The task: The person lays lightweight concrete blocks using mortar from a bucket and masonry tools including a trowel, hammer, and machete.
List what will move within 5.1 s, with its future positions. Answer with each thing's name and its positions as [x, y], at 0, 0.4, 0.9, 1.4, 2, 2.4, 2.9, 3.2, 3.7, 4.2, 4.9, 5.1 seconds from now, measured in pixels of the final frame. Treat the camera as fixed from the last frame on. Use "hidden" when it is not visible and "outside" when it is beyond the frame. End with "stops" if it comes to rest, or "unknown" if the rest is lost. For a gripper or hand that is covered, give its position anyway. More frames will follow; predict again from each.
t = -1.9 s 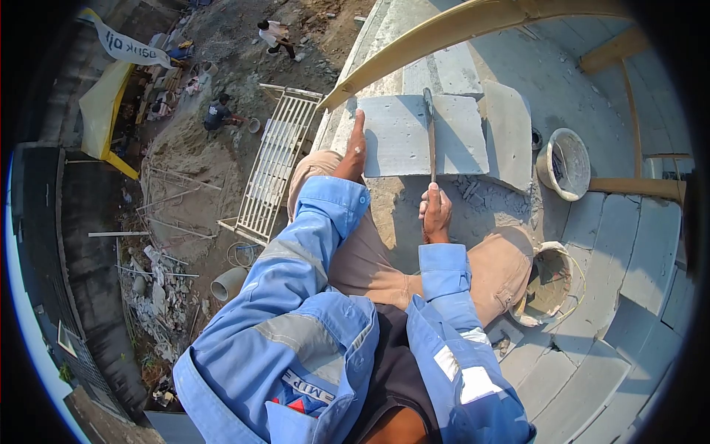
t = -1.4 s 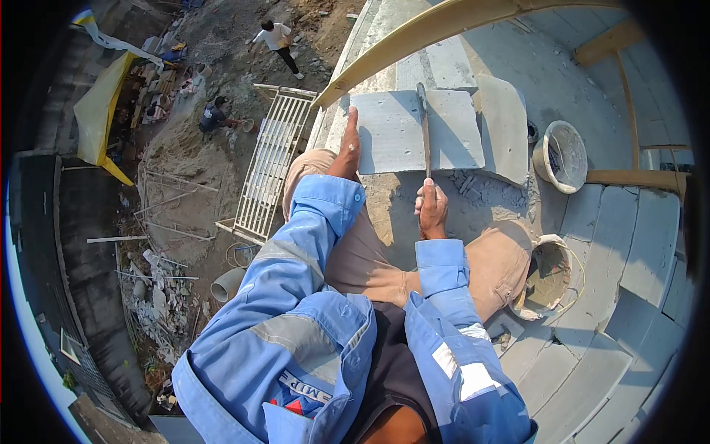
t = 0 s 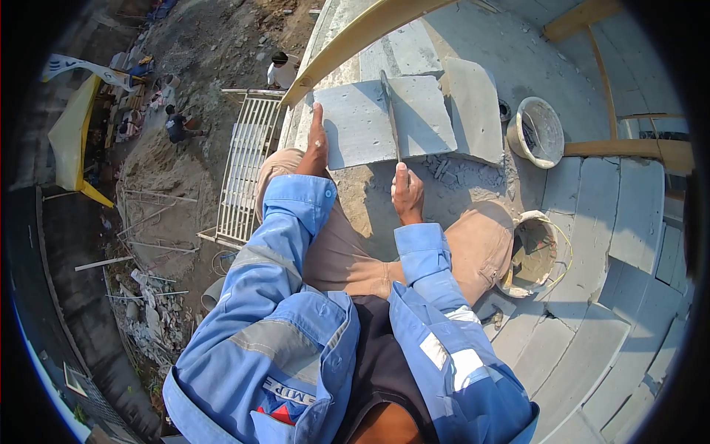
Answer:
steel machete: [393, 124] [393, 124] [393, 124] [404, 116] [393, 125] [393, 124] [398, 117] [394, 124] [403, 115] [399, 115] [407, 112] [394, 122]

